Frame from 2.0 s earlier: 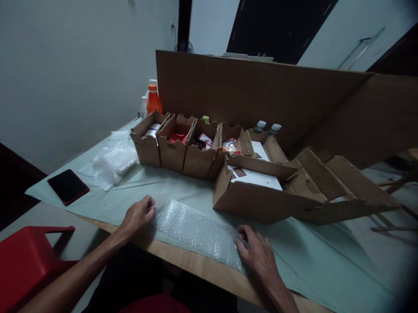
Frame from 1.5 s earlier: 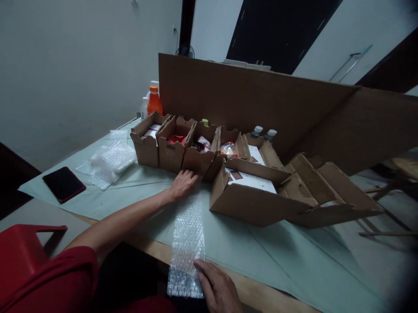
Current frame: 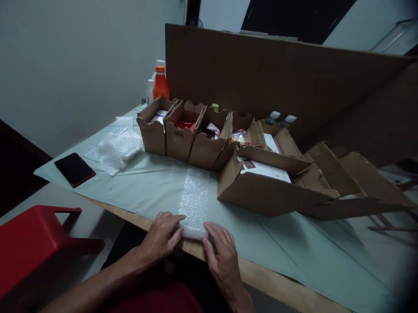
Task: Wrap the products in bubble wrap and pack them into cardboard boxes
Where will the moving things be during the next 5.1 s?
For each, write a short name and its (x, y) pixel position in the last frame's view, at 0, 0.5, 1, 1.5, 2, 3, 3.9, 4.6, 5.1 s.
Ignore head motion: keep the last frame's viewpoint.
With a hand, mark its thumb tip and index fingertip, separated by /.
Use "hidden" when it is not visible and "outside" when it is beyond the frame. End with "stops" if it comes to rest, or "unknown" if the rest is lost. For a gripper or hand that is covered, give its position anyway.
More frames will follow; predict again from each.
bubble wrap strip: (195, 206) (195, 208) (194, 211) (193, 215) (195, 205) (336, 188) (299, 179) (304, 186) (304, 186)
cardboard box with white carton inside: (268, 185) (268, 185) (268, 185) (268, 185) (268, 185) (268, 185) (268, 185) (268, 185) (252, 208)
left hand: (179, 228)/(186, 218) (179, 233)/(190, 224) (180, 231)/(190, 221) (183, 230)/(191, 216) (177, 208)/(175, 199) (209, 195)/(208, 192) (209, 205)/(212, 203) (227, 204)/(223, 179) (214, 227)/(208, 197)
right hand: (208, 239)/(202, 228) (204, 238)/(196, 231) (204, 235)/(199, 227) (203, 232)/(199, 223) (203, 216)/(201, 208) (363, 196)/(358, 186) (299, 179)/(298, 182) (332, 216)/(330, 207) (283, 237)/(276, 229)

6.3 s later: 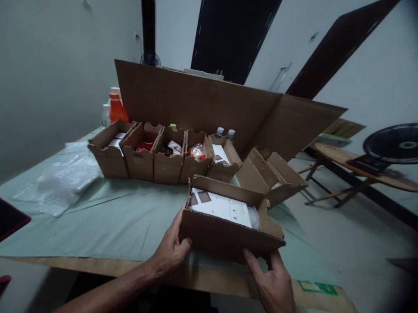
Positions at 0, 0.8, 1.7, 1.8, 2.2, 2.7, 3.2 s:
cardboard box with white carton inside: (229, 223) (270, 221) (255, 180) (254, 178) stops
left hand: (189, 237)/(189, 205) (228, 213)/(219, 193) (241, 246)/(241, 219) (240, 246)/(241, 221) (239, 243)/(241, 220) stops

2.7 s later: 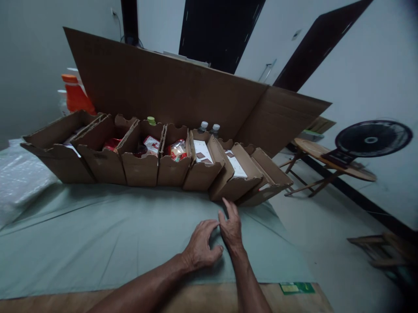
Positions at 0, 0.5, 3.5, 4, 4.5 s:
cardboard box with white carton inside: (203, 161) (203, 161) hidden (194, 183) (194, 183)
left hand: (219, 251)/(222, 225) (218, 250)/(221, 225) (135, 225)/(135, 195) outside outside
right hand: (223, 211)/(223, 200) (251, 199)/(272, 192) unknown

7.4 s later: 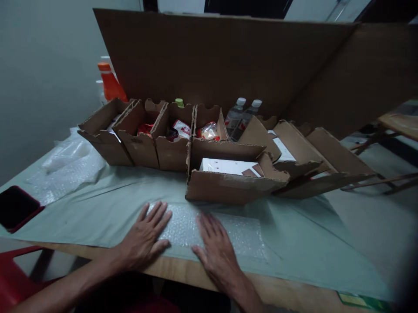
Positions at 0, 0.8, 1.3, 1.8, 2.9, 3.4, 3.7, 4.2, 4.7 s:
bubble wrap strip: (202, 232) (200, 230) (194, 226) (194, 226) (196, 234) (167, 243) (164, 246) (162, 225) (165, 217)
left hand: (169, 242)/(174, 214) (151, 206)/(152, 210) (129, 231)/(144, 226) (167, 243)/(176, 220) (137, 222)/(137, 204) (147, 178)/(152, 178) (163, 179)/(170, 172) (141, 267)/(155, 253) (149, 239)/(154, 216)
right hand: (196, 242)/(195, 218) (255, 224)/(249, 226) (263, 259)/(247, 245) (213, 242)/(209, 224) (244, 232)/(242, 222) unknown

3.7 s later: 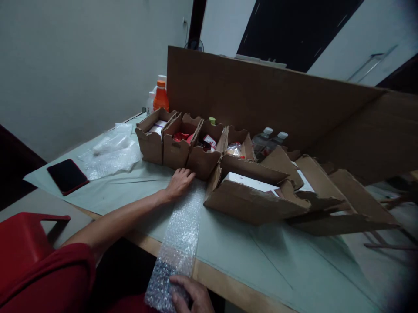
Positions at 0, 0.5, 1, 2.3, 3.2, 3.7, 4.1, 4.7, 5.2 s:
bubble wrap strip: (180, 243) (186, 222) (187, 216) (187, 214) (185, 222) (179, 237) (190, 251) (286, 201) (237, 167)
left hand: (189, 183)/(195, 179) (166, 253)/(177, 245) (170, 233)/(175, 214) (175, 226)/(179, 214) (172, 226)/(173, 211) (182, 235)/(184, 229) (188, 265)/(191, 255) (202, 203)/(205, 194) (203, 206)/(205, 193)

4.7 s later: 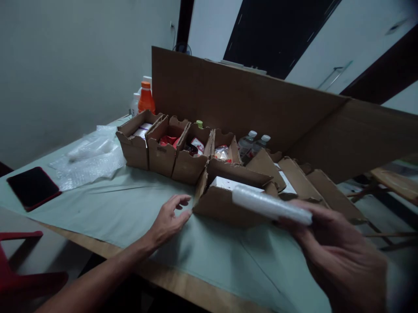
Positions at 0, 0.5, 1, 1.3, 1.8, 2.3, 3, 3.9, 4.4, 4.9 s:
bubble wrap strip: (269, 205) (223, 170) (215, 187) (215, 191) (209, 190) (209, 190) (209, 190) (209, 190) (209, 190) hidden
cardboard box with white carton inside: (235, 198) (235, 198) (235, 198) (235, 198) (235, 198) (242, 198) (251, 187) (230, 214) (240, 208) (251, 204)
left hand: (188, 209)/(192, 200) (190, 212)/(193, 198) (191, 213)/(194, 199) (191, 213)/(196, 202) (190, 213)/(193, 198) (208, 210)/(203, 185) (199, 197)/(193, 174) (200, 277)/(199, 239) (222, 285)/(224, 243) (247, 289)/(251, 245)
right hand: (285, 215)/(288, 203) (236, 167)/(226, 170) (222, 176)/(210, 184) (221, 183)/(206, 191) (293, 211)/(279, 200) (261, 216)/(260, 212) (262, 215)/(259, 208) (253, 221)/(258, 206) (265, 212)/(262, 200) unknown

